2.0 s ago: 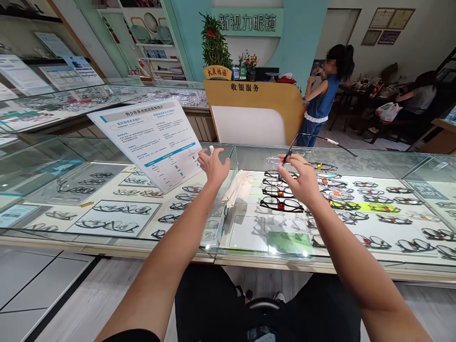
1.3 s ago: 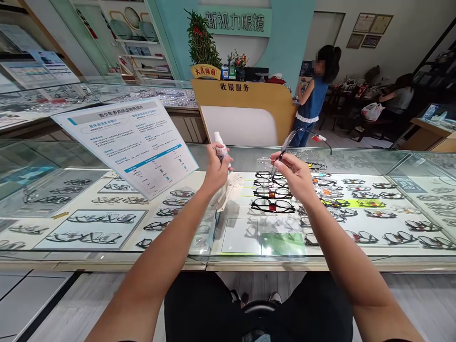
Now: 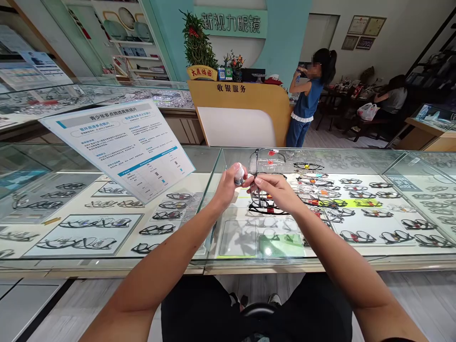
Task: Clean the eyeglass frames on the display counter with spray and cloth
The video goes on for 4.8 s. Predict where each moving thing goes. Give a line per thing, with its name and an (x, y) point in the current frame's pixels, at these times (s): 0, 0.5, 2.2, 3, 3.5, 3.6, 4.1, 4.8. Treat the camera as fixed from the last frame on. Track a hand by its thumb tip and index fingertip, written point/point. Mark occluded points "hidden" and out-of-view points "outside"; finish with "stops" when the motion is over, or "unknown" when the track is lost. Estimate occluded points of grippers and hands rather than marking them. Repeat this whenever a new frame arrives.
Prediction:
dark-framed eyeglasses: (255, 175) (266, 164) stops
small white spray bottle: (239, 176) (247, 179) (199, 164) stops
beige cleaning cloth: (225, 194) (225, 194) (225, 194) (227, 189) (220, 173) (224, 170) (242, 181) (244, 187)
left hand: (239, 163)/(245, 178) (249, 170)/(248, 183) (210, 161)/(201, 149) (224, 187)/(216, 187) (220, 164)/(213, 168) (223, 160)/(214, 165) (246, 169)/(232, 173) (254, 176)/(250, 178)
right hand: (254, 179)/(245, 187) (265, 166)/(254, 169) (268, 164)/(258, 167) (267, 166)/(257, 168) (266, 166)/(256, 170) stops

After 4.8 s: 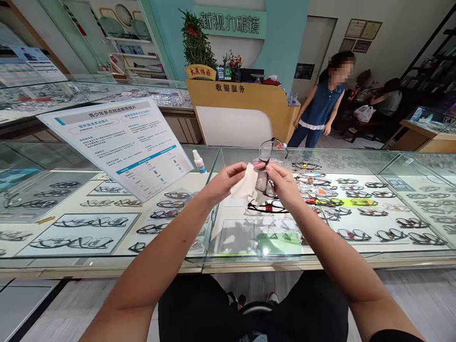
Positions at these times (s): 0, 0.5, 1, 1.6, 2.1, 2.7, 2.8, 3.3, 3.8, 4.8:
beige cleaning cloth: (244, 183) (254, 187) (258, 189) (257, 189) (262, 193) (259, 193) (257, 193) (255, 188) stops
left hand: (253, 174)/(249, 176) (261, 180)/(259, 175) (265, 181)/(258, 174) (263, 182)/(252, 178) (265, 182)/(260, 192) (260, 176)/(265, 177) (262, 179)/(264, 172) (261, 173)/(258, 176) (269, 184)/(265, 177) (260, 171)/(258, 181)
right hand: (265, 166)/(253, 170) (262, 169)/(250, 173) (263, 169)/(251, 176) (264, 169)/(251, 178) (263, 169)/(250, 176) (264, 167)/(250, 173) (264, 168)/(249, 173) (259, 171)/(245, 174) (265, 165)/(253, 168) (258, 172)/(252, 184)

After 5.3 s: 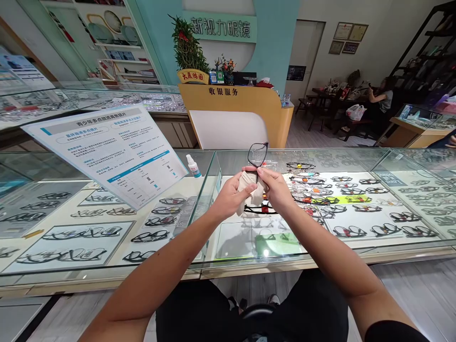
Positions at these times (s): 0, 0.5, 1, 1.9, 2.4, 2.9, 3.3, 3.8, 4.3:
dark-framed eyeglasses: (256, 168) (257, 169) (256, 170) (254, 172) (256, 167) (259, 166) (248, 175) (244, 179) (244, 180)
beige cleaning cloth: (249, 189) (248, 193) (247, 190) (246, 191) (249, 187) (246, 186) (234, 179) (229, 170) (219, 183)
left hand: (262, 183)/(258, 175) (252, 175)/(249, 188) (259, 181)/(257, 176) (257, 179)/(254, 179) (260, 182)/(258, 178) (244, 168)/(245, 180) (231, 157)/(236, 169) (229, 159)/(225, 177) (221, 159)/(213, 170)
right hand: (256, 168)/(244, 171) (255, 169)/(246, 173) (255, 170)/(244, 171) (253, 171)/(240, 174) (257, 166)/(246, 170) (259, 165)/(247, 170) (250, 175)/(242, 182) (247, 179)/(238, 185) (244, 181)/(236, 186)

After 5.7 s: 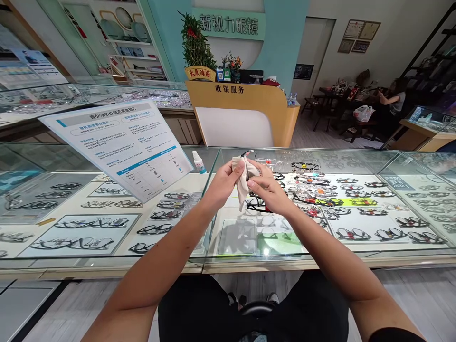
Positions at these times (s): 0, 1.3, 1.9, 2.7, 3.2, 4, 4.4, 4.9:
dark-framed eyeglasses: (249, 176) (248, 179) (249, 179) (250, 179) (264, 167) (263, 173) (263, 179) (253, 83)
beige cleaning cloth: (243, 179) (242, 181) (242, 181) (241, 181) (222, 171) hidden hidden (222, 185)
left hand: (245, 161)/(247, 167) (248, 165)/(244, 177) (252, 168)/(244, 176) (244, 162)/(242, 178) (221, 147)/(220, 165) (253, 177)/(240, 145) (259, 183)/(248, 156) (246, 111)/(203, 60)
right hand: (247, 182)/(245, 193) (248, 183)/(243, 195) (251, 180)/(246, 195) (252, 179)/(247, 194) (268, 164)/(258, 176) (265, 169)/(260, 183) (264, 175)/(263, 192) (283, 113)/(298, 71)

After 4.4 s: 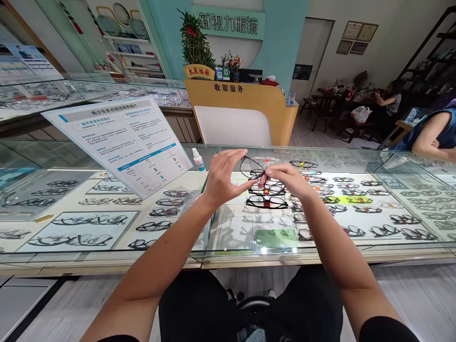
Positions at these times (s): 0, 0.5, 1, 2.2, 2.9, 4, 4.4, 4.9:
dark-framed eyeglasses: (261, 175) (253, 81) (254, 88) (262, 89) (261, 95) (258, 89) (258, 89) (258, 93)
left hand: (258, 179)/(247, 153) (246, 108)/(206, 59) (249, 112)/(211, 62) (246, 108)/(221, 80) (252, 116)/(222, 82) (242, 106)/(218, 80) (243, 109)/(217, 80) (248, 110)/(218, 81)
right hand: (262, 170)/(262, 187) (281, 111)/(295, 72) (273, 111)/(294, 72) (284, 108)/(291, 84) (277, 113)/(281, 92) (280, 106)/(290, 77) (281, 106)/(289, 80) (277, 110)/(281, 93)

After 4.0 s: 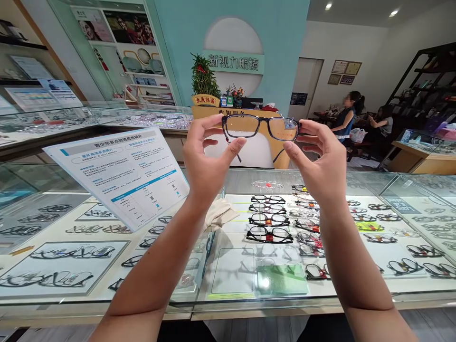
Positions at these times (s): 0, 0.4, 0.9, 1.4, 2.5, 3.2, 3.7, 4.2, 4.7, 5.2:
dark-framed eyeglasses: (262, 126) (263, 126) (262, 130) (263, 131) (259, 127) (253, 131) (258, 136) (260, 136) (264, 144) (269, 159)
left hand: (246, 143)/(223, 119) (248, 145)/(223, 118) (253, 147)/(224, 122) (256, 151)/(225, 120) (252, 150)/(217, 112) (249, 152)/(212, 117) (252, 157)/(215, 119) (255, 156)/(222, 119) (259, 157)/(237, 115) (267, 173)/(256, 126)
right hand: (285, 143)/(294, 115) (286, 142)/(292, 117) (282, 145)/(284, 128) (282, 146)/(283, 128) (279, 147)/(296, 115) (292, 142)/(294, 125) (302, 135)/(294, 124) (301, 134)/(290, 126) (287, 140)/(283, 141) (271, 157)/(269, 163)

